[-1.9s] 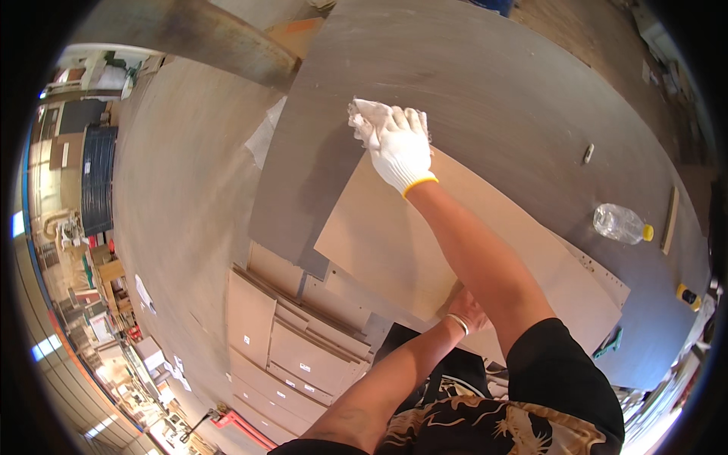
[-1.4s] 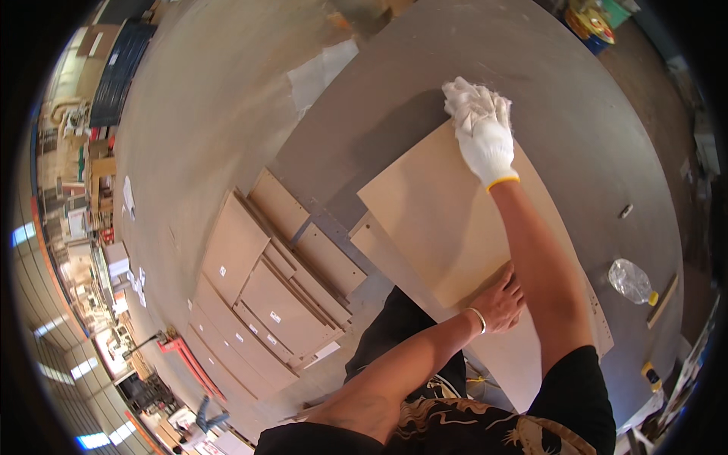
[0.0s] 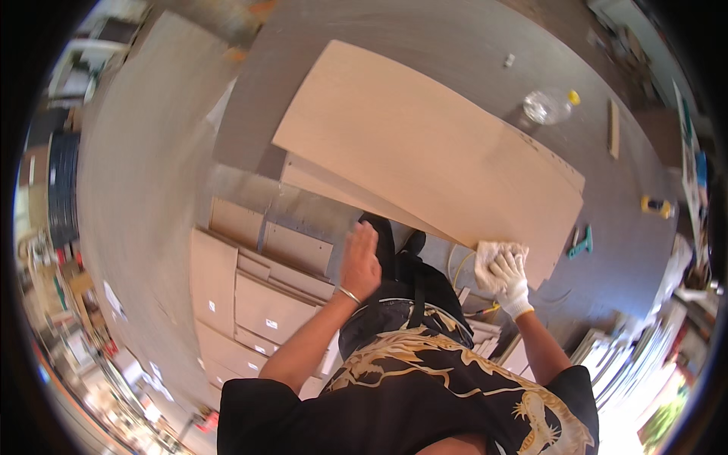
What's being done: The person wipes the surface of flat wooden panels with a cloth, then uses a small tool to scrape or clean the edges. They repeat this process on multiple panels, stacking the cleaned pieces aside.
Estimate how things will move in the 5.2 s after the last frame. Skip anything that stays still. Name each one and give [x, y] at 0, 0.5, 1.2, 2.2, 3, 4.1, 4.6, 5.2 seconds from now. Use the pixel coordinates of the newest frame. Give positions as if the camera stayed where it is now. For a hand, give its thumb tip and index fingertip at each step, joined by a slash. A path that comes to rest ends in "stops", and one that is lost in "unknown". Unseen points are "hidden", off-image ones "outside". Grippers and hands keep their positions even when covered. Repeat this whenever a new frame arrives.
stained white cloth: [496, 262] [422, 214] [536, 271] [512, 319] [483, 146] [358, 298] [377, 311] [371, 298]
long tan wooden panel: [427, 154] [459, 174] [478, 177] [453, 193] [290, 357] [229, 337] [244, 330] [238, 347]
left hand: [375, 257]/[376, 228] [341, 191]/[343, 150] [399, 214]/[425, 169] [416, 229]/[436, 214] [327, 314]/[321, 304] [245, 327]/[246, 326] [273, 287]/[261, 277] [272, 304]/[259, 293]
right hand: [488, 278]/[486, 259] [414, 240]/[420, 218] [519, 276]/[529, 267] [505, 311]/[520, 306] [502, 133]/[489, 118] [350, 298]/[344, 271] [365, 302]/[364, 288] [364, 292]/[358, 280]

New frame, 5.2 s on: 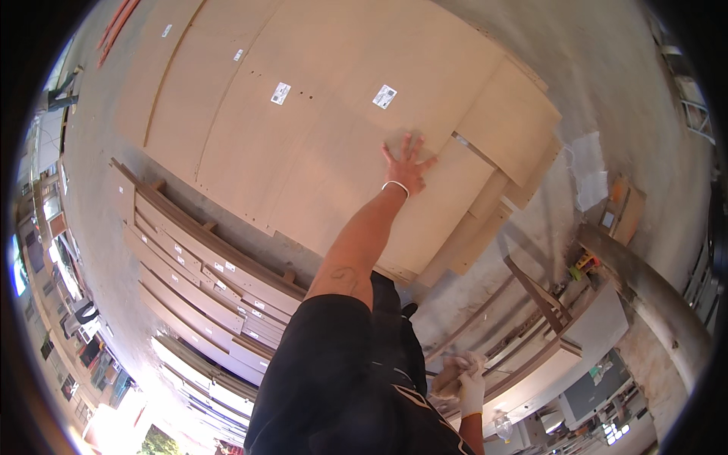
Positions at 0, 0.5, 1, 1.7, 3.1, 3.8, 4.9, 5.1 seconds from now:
stained white cloth: [453, 375] [451, 368] [440, 378] [445, 389] [452, 425] [464, 431] [425, 422] [424, 423]
long tan wooden panel: [375, 119] [323, 88] [281, 61] [291, 55] stops
left hand: [418, 180]/[435, 158] [370, 150]/[385, 125] [321, 118]/[332, 89] [441, 294]/[448, 284] [497, 420]/[496, 425] [496, 429]/[492, 432] [515, 374]/[528, 374] [512, 375]/[525, 376]
right hand: [462, 374]/[465, 360] [458, 368]/[464, 350] [446, 378]/[450, 362] [445, 398]/[452, 387] [445, 428]/[448, 426] [458, 435]/[463, 428] [431, 417]/[429, 420] [429, 419]/[427, 422]

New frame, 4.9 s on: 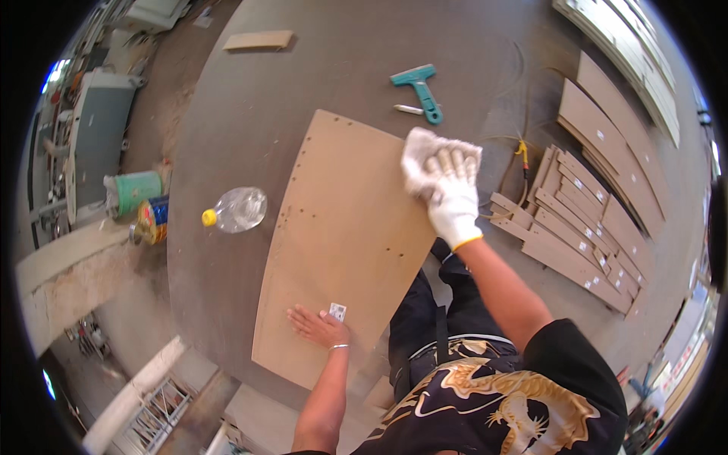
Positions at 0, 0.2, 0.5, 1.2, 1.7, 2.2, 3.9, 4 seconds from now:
stained white cloth: [435, 159] [437, 164] [313, 120] [261, 289] [262, 302] [250, 360] [383, 315] [378, 330]
left hand: [321, 310]/[294, 306] [327, 309]/[298, 305] [335, 308]/[305, 304] [352, 293]/[320, 288] [355, 290]/[333, 280] [356, 275]/[340, 267] [316, 349]/[300, 356] [315, 348]/[299, 355]
right hand: [432, 200]/[429, 174] [430, 181]/[430, 158] [331, 133]/[325, 112] [278, 289]/[259, 284] [281, 298]/[277, 292] [266, 349]/[251, 349] [408, 323]/[393, 318] [401, 342]/[385, 340]

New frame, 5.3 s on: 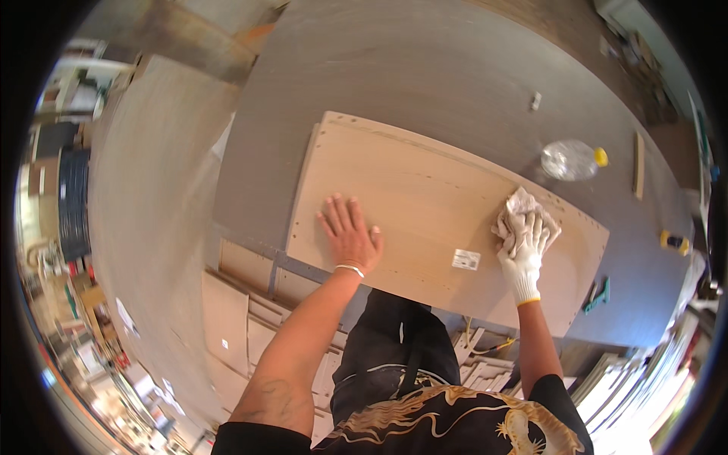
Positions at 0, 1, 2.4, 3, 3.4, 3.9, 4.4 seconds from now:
stained white cloth: [523, 221] [494, 220] stops
tan wooden panel with drilled holes: [449, 216] [449, 216] [449, 216] [447, 227] [459, 221] stops
small metal scraping blade: [591, 292] [591, 292] [375, 151] [351, 115] [352, 107] [361, 109] [361, 109]
left hand: [373, 229]/[349, 199] [371, 239]/[348, 205] [354, 182]/[344, 150] [375, 187]/[359, 149] [385, 183]/[366, 147] stops
right hand: [504, 243]/[516, 214] [567, 273]/[574, 264] [375, 152]/[382, 151] [356, 115]/[356, 118] [358, 110]/[362, 113] [369, 104]/[377, 102] [364, 108]/[368, 112]

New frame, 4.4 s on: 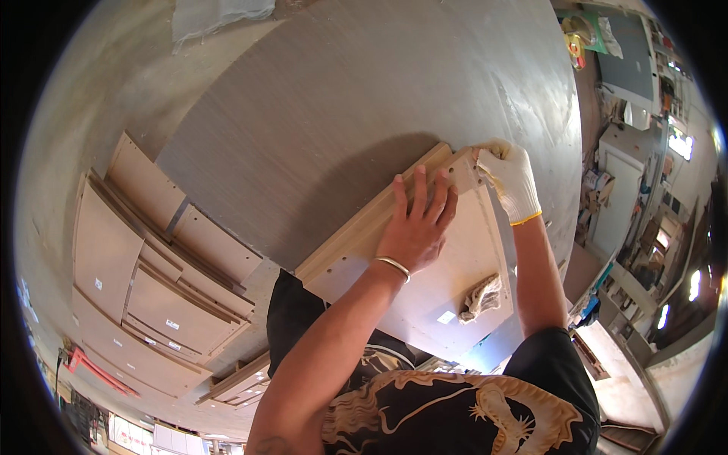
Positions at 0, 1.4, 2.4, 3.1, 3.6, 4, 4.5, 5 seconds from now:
tan wooden panel with drilled holes: [444, 271] [440, 267] [441, 259] [428, 262] [437, 263] stops
small metal scraping blade: [478, 154] [474, 146] [476, 159] [514, 165] [508, 219] [510, 223] [509, 227] [516, 226]
left hand: [439, 231]/[451, 190] [434, 227]/[449, 188] [428, 222]/[445, 186] [414, 206]/[433, 172] [411, 191]/[434, 158] [428, 153]/[439, 121] [434, 178]/[459, 150] [425, 150]/[442, 133]
right hand: [477, 152]/[471, 153] [476, 148]/[477, 154] [472, 152]/[468, 154] [507, 162]/[497, 155] [506, 214]/[508, 210] [506, 218]/[508, 218] [507, 227]/[511, 225] [511, 226]/[516, 224]

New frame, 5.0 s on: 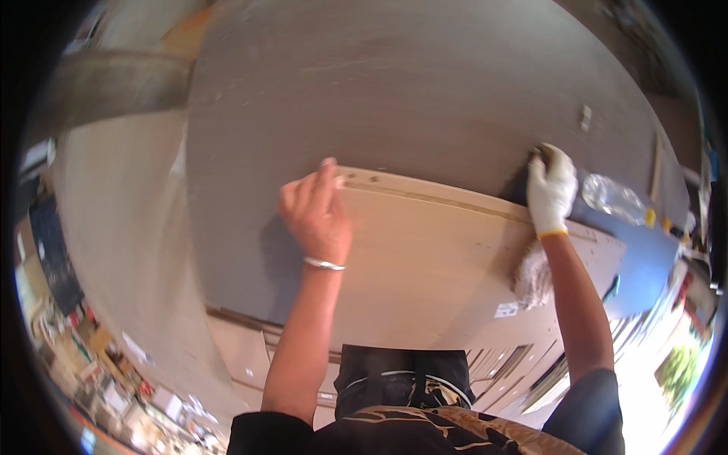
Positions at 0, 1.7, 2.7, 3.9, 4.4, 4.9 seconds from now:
stained white cloth: [532, 276] [570, 330] [517, 371] [565, 331] [578, 281] [605, 248]
tan wooden panel with drilled holes: [455, 262] [506, 228] [556, 197] [473, 241] stops
left hand: [337, 183]/[330, 162] [457, 286]/[475, 264] [618, 153]/[571, 112] [439, 258]/[440, 226] unknown
right hand: [538, 155]/[544, 146] [572, 339]/[572, 329] [519, 383]/[525, 370] [553, 336]/[568, 328] [568, 289]/[579, 284] [595, 262]/[602, 250]

